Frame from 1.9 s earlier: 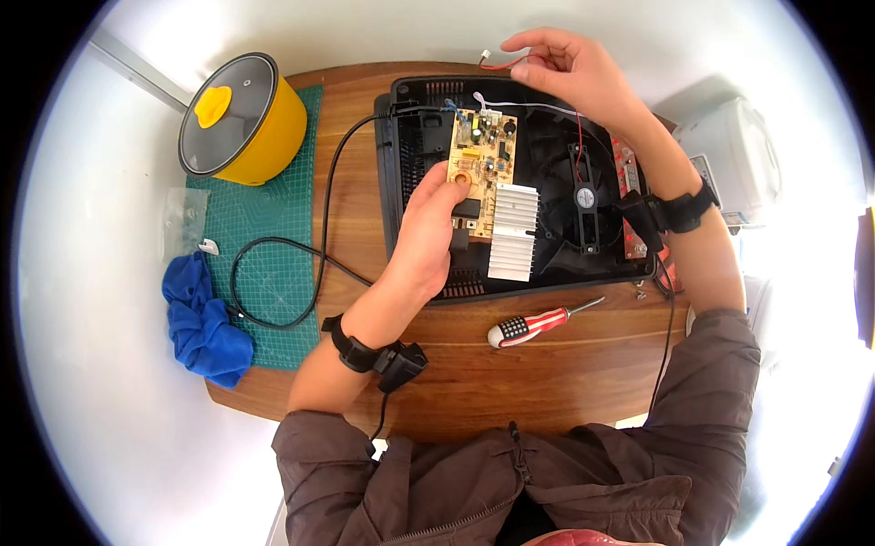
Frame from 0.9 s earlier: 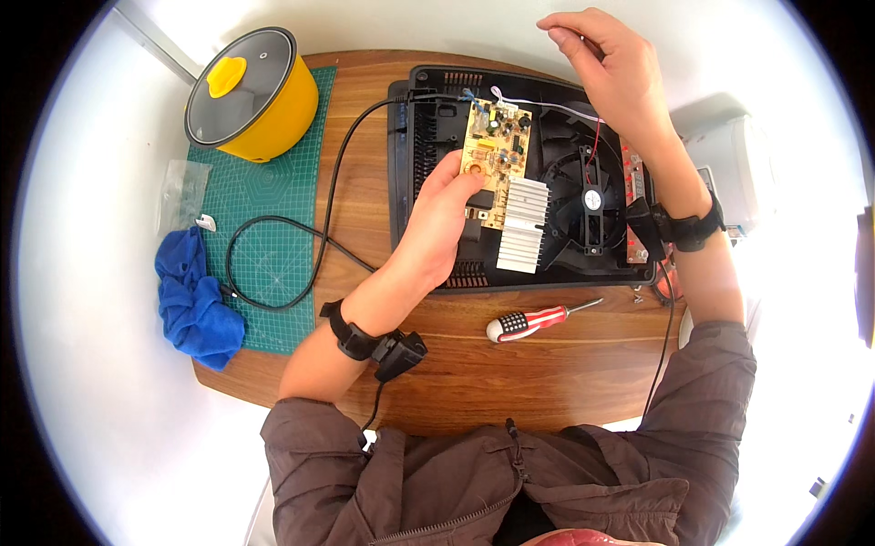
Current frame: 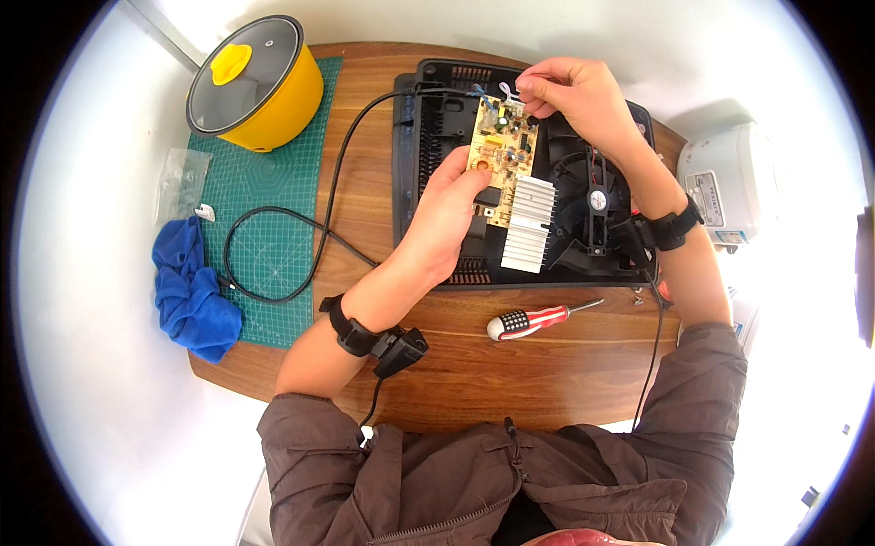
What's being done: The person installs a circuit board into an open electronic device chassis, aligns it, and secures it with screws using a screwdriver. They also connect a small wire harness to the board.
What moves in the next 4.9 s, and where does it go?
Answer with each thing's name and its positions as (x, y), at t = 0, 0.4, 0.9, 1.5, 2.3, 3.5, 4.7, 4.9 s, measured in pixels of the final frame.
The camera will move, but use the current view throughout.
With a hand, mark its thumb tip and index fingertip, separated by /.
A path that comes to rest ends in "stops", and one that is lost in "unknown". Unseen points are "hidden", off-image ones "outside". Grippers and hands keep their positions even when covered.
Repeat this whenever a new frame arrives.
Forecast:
red and black wire with white connector: (558, 81) (546, 83) (543, 92) (546, 99) (548, 98) (550, 95) (542, 90) (517, 76)
right hand: (522, 80)/(517, 82) (513, 89)/(516, 84) (509, 98)/(518, 91) (516, 100)/(516, 94) (517, 98)/(517, 93) (524, 96)/(521, 88) (514, 95)/(509, 83) (548, 58)/(542, 54)

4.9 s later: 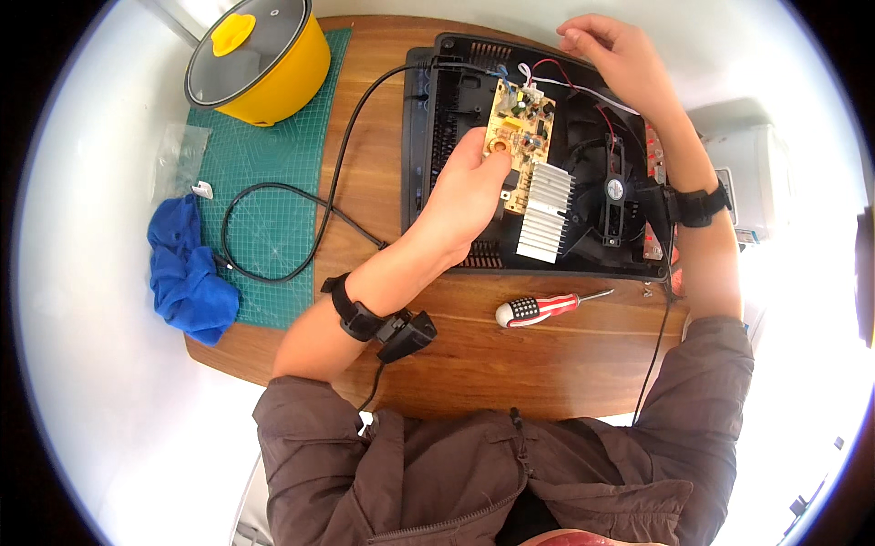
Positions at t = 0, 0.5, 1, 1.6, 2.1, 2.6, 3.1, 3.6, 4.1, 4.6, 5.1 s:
circuit board with silver heatsink: (526, 164) (522, 167) (524, 165) (525, 162) (524, 162) (526, 159) (525, 160) (526, 162) (524, 156) (526, 142) (547, 159)
white ribbon cable: (581, 89) (525, 76) (536, 56) (544, 66) (543, 65) (544, 64) (546, 63) (544, 63) (583, 90) stops
left hand: (507, 150)/(519, 141) (501, 151)/(516, 143) (498, 149)/(514, 140) (499, 147)/(515, 135) (502, 145)/(518, 137) (505, 145)/(520, 138) (506, 143)/(521, 136) (504, 144)/(520, 140) (504, 145)/(520, 133) (482, 136)/(503, 129) (495, 132)/(531, 136)
right hand: (567, 40)/(560, 36) (527, 70)/(521, 60) (536, 53)/(526, 44) (548, 80)/(543, 69) (552, 82)/(547, 74) (551, 76)/(555, 72) (545, 80)/(544, 88) (552, 83)/(547, 79) (575, 114)/(570, 77) (546, 264)/(595, 162) (557, 230)/(578, 175)

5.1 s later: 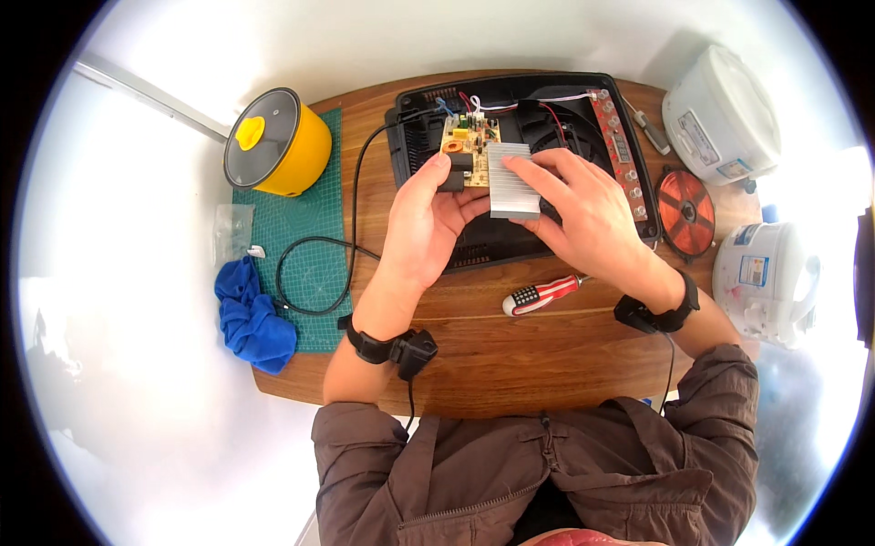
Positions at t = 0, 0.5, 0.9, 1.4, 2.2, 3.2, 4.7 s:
circuit board with silver heatsink: (489, 161) (491, 155) (493, 141) (466, 151) (464, 153) (500, 151) (494, 158)
left hand: (440, 155)/(476, 148) (431, 158)/(477, 146) (480, 179)/(495, 164) (438, 155)/(473, 159) (442, 155)/(452, 145) (487, 194)/(499, 175) (480, 214)/(471, 163)
right hand: (523, 216)/(514, 164) (529, 199)/(524, 150) (538, 202)/(506, 166) (493, 229)/(451, 203) (547, 213)/(536, 181) (508, 196)/(515, 146) (525, 204)/(518, 166)

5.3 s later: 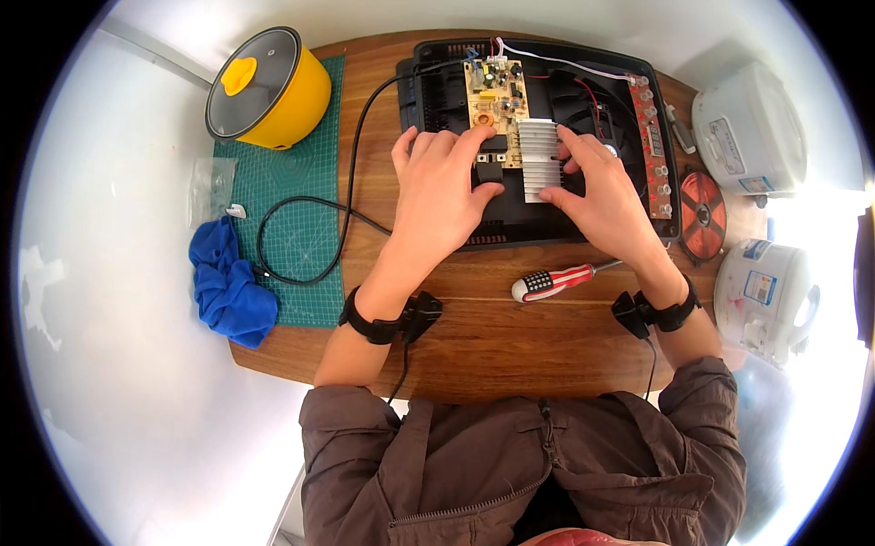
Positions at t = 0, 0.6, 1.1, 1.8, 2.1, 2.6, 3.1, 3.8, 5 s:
left hand: (492, 185)/(492, 132) (499, 192)/(496, 141) (489, 207)/(496, 151) (497, 210)/(502, 149) (497, 208)/(502, 148) (496, 206)/(502, 148) (495, 201)/(496, 153) (465, 194)/(472, 163) (474, 203)/(479, 160)
right hand: (550, 193)/(560, 131) (553, 203)/(553, 147) (557, 219)/(552, 160) (561, 221)/(538, 150) (561, 219)/(535, 149) (553, 217)/(532, 148) (553, 220)/(533, 151) (559, 219)/(534, 148) (561, 214)/(531, 137)

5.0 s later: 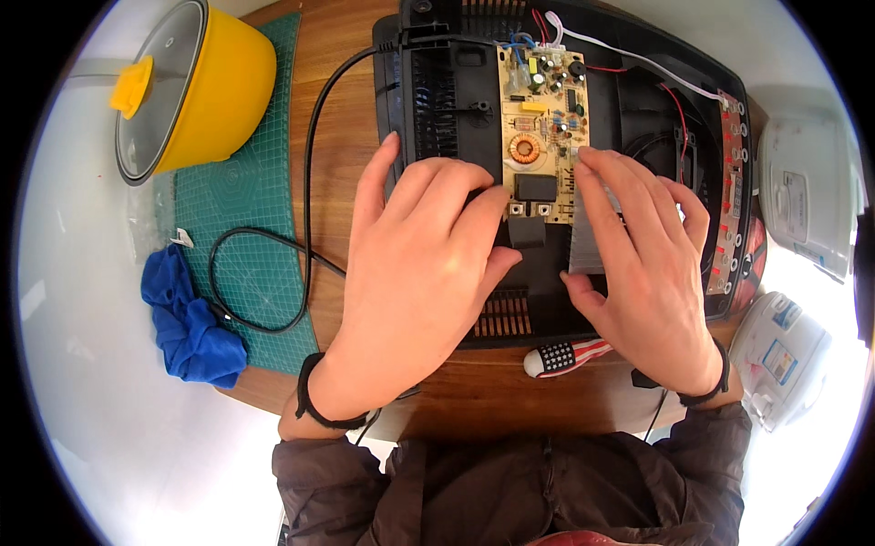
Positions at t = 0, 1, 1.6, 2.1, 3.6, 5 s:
left hand: (488, 257)/(502, 201) (498, 263)/(502, 191) (489, 261)/(498, 187) (487, 260)/(500, 187) (494, 256)/(496, 179) (491, 264)/(500, 188)
right hand: (602, 277)/(588, 174) (593, 280)/(587, 181) (593, 279)/(621, 151) (603, 280)/(601, 167) (608, 265)/(594, 160) (602, 277)/(588, 177)

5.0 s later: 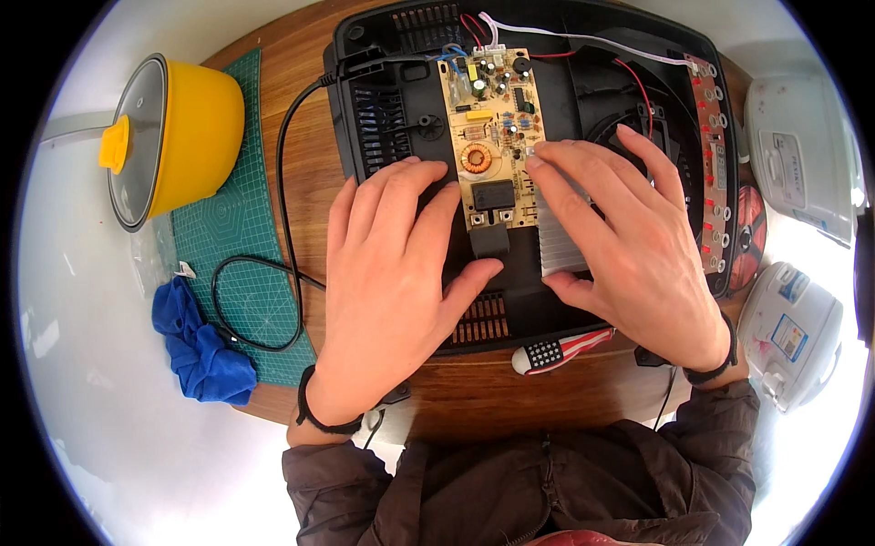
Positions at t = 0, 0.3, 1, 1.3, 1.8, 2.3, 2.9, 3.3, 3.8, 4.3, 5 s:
right hand: (580, 269)/(544, 170) (577, 268)/(544, 173) (576, 267)/(546, 169) (577, 265)/(544, 164) (580, 262)/(541, 161) (583, 263)/(543, 162) (569, 265)/(545, 167) (577, 265)/(541, 159) (577, 261)/(543, 162) (579, 256)/(545, 158) (567, 235)/(562, 112)

